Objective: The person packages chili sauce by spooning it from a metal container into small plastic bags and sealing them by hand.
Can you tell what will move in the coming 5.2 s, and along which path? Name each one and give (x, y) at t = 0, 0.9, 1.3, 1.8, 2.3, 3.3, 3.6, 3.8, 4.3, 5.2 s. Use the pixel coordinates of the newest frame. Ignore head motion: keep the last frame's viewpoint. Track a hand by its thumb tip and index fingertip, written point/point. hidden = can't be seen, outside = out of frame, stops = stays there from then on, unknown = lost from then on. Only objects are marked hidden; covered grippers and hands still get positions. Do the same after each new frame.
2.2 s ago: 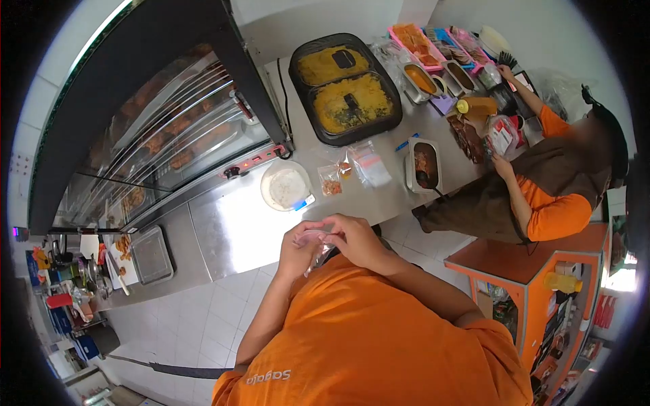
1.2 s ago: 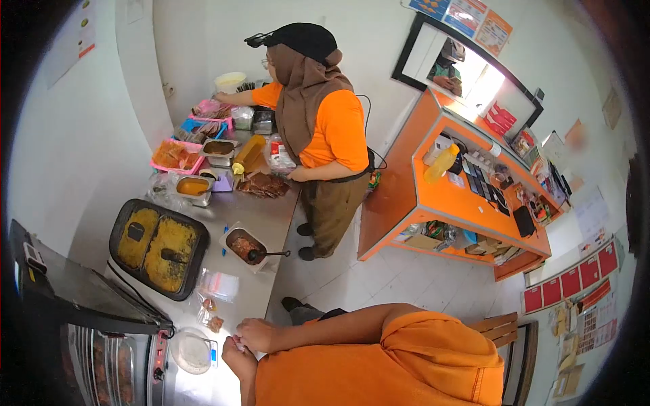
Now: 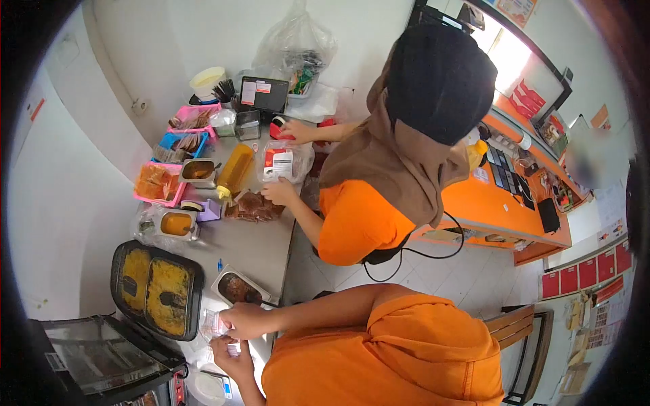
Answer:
black long-handled spoon: (264, 301) (231, 281) (241, 290) (249, 286) (256, 290) (258, 268) (244, 272) (239, 276) (230, 309) (236, 303)
small clear plastic bag: (233, 345) (247, 337) (249, 334) (249, 335) (254, 334) (243, 327) (238, 319) (243, 317) (232, 316) (229, 313)
left hand: (240, 339)/(234, 341) (249, 338)/(225, 327) (248, 337)/(231, 328) (252, 338)/(234, 331) (258, 338)/(240, 329) (247, 333)/(227, 322) (241, 326)/(223, 312) (246, 326)/(229, 311) (234, 318)/(214, 310) (231, 318)/(208, 311)
right hand: (230, 329)/(233, 322) (240, 290)/(231, 287) (243, 296)/(242, 293) (243, 294)/(243, 293) (249, 300)/(249, 299) (253, 258)/(253, 268) (232, 268)/(237, 279) (223, 275)/(232, 281) (222, 325)/(212, 322) (227, 320)/(217, 320)

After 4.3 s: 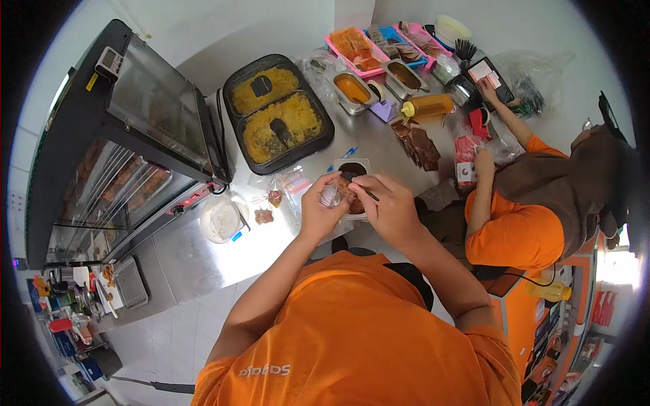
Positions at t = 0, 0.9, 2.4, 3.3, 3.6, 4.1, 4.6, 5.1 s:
small clear plastic bag: (331, 194) (333, 190) (226, 205) stops
small clear plastic bag: hidden hidden hidden (320, 228) (324, 230) (330, 228) (340, 216) (316, 218)
left hand: (349, 199)/(339, 175) (347, 196)/(335, 171) (238, 210)/(232, 202) (327, 223)/(320, 232) (334, 228)/(325, 228) (322, 229)/(318, 230) (338, 229)/(334, 223) (329, 228)/(324, 222)
right hand: (356, 194)/(356, 183) (370, 196)/(365, 187) (363, 196)/(352, 189) (331, 218)/(332, 216) (333, 237)/(335, 238) (339, 222)/(346, 221) (357, 211)/(357, 210) (366, 195)/(359, 185)

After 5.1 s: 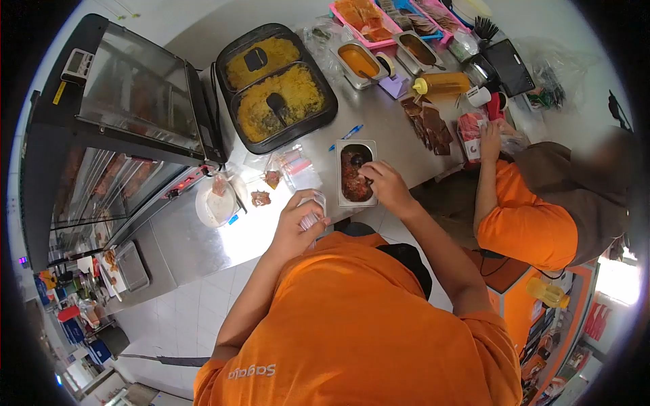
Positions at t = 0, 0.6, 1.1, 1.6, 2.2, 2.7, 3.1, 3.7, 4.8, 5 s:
black long-handled spoon: (361, 165) (372, 172) (374, 197) (381, 186) (388, 182) (394, 182) (395, 171) (373, 169) (358, 181) (358, 181)
small clear plastic bag: (312, 211) (316, 215) (316, 217) (315, 217) (311, 211) (314, 203) (331, 182) (353, 176) (327, 174) (332, 176)
left hand: (326, 223)/(321, 217) (321, 227)/(318, 199) (321, 229)/(319, 202) (323, 230)/(322, 204) (318, 224)/(317, 197) (320, 217)/(320, 190) (338, 196)/(340, 168) (365, 188)/(360, 158) (339, 180)/(332, 152) (344, 183)/(336, 154)
right hand: (369, 183)/(362, 172) (366, 174)/(366, 170) (369, 200)/(368, 196) (393, 178)/(388, 181) (407, 177)/(401, 180) (411, 176)/(405, 179) (417, 162)/(410, 165) (367, 173)/(373, 170) (376, 188)/(371, 178) (356, 189)/(355, 179)

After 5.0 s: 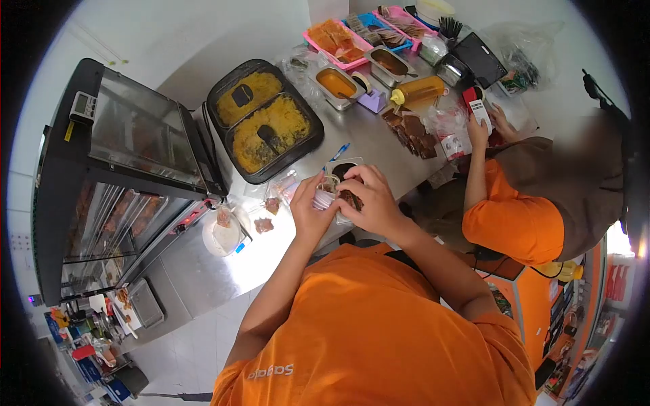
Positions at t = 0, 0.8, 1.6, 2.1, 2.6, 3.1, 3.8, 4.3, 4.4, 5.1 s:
black long-handled spoon: (351, 198) (351, 198) (351, 198) (351, 198) (351, 198) (356, 194) (353, 203) (361, 212) (365, 206) (384, 191)
small clear plastic bag: (325, 193) (225, 225) stops
small clear plastic bag: hidden hidden (329, 216) (315, 242) (325, 243) (302, 234) (307, 234) (307, 234) (307, 234) (310, 221)
left hand: (336, 197)/(324, 171) (229, 230)/(202, 223) (296, 219)/(284, 211) (315, 233)/(321, 235) (326, 249)/(327, 239) (322, 240)/(314, 237) (319, 242)/(309, 218) (323, 240)/(309, 215) (324, 240)/(308, 214) (324, 231)/(318, 204)
right hand: (346, 200)/(344, 190) (374, 207)/(371, 194) (334, 214)/(334, 209) (319, 235)/(322, 237) (334, 237)/(342, 237) (359, 216)/(370, 206) (357, 207)/(351, 202) (362, 215)/(360, 212) (365, 209)/(364, 209) (401, 181)/(396, 186)

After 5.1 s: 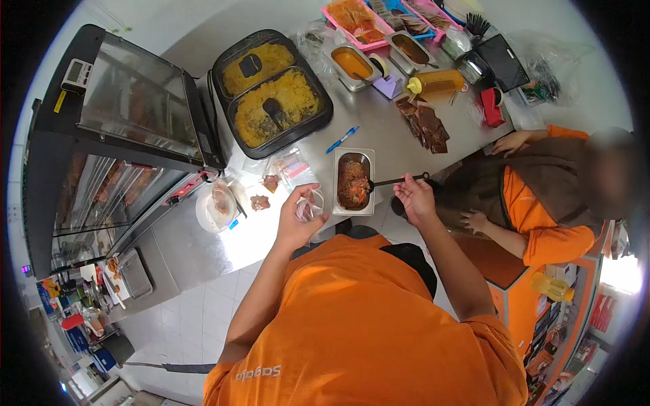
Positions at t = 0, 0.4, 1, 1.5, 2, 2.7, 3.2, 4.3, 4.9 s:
black long-handled spoon: (390, 182) (393, 182) (382, 168) (378, 187) (353, 198) (368, 184) (362, 170) stops
small clear plastic bag: (310, 206) (313, 203) (339, 172) (338, 176) (340, 170) (221, 209) stops
small clear plastic bag: hidden hidden hidden hidden hidden hidden (259, 259) (301, 238) (305, 244)
left hand: (323, 218)/(320, 188) (326, 211)/(321, 183) (353, 182)/(343, 162) (345, 183)/(339, 156) (349, 179)/(337, 152) (223, 216)/(206, 206) (251, 239)/(265, 235) (296, 232)/(300, 235) (308, 255)/(315, 245)
right hand: (409, 174)/(403, 178) (412, 175)/(406, 180) (408, 172)/(397, 169) (378, 190)/(378, 184) (358, 201)/(355, 189) (377, 178)/(376, 178) (381, 207)/(384, 203) (305, 238)/(306, 240) (321, 243)/(330, 245)

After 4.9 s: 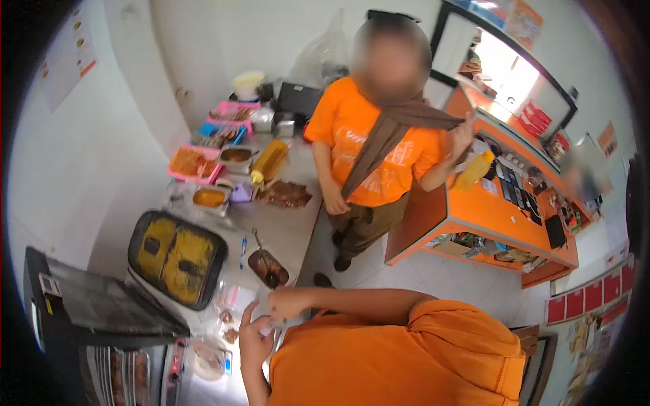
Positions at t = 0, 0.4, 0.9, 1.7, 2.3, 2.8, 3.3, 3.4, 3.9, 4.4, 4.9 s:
black long-handled spoon: (263, 256) (263, 256) (258, 260) (283, 275) (295, 256) (296, 260) (279, 251) (276, 248) (238, 261) (238, 265) (234, 268)
small clear plastic bag: (266, 325) (260, 327) (251, 308) (265, 308) (253, 308) (258, 307) (247, 286) (246, 286) (248, 279) (241, 277) (240, 276)
left hand: (274, 329)/(271, 320) (271, 324)/(265, 321) (264, 306)/(255, 305) (280, 309)/(266, 298) (267, 311)/(251, 298) (272, 310)/(257, 297) (260, 292)/(245, 274) (258, 290)/(244, 270) (263, 275)/(242, 264) (256, 274)/(238, 263) (254, 273)/(233, 261)
right hand: (275, 316)/(283, 314) (264, 237)/(267, 238) (261, 259)/(258, 256) (282, 276)/(283, 276) (306, 241)/(307, 247) (307, 246)/(307, 251) (288, 231)/(289, 239) (282, 227)/(283, 234) (235, 261)/(239, 258) (238, 270)/(235, 265) (240, 270)/(234, 264)

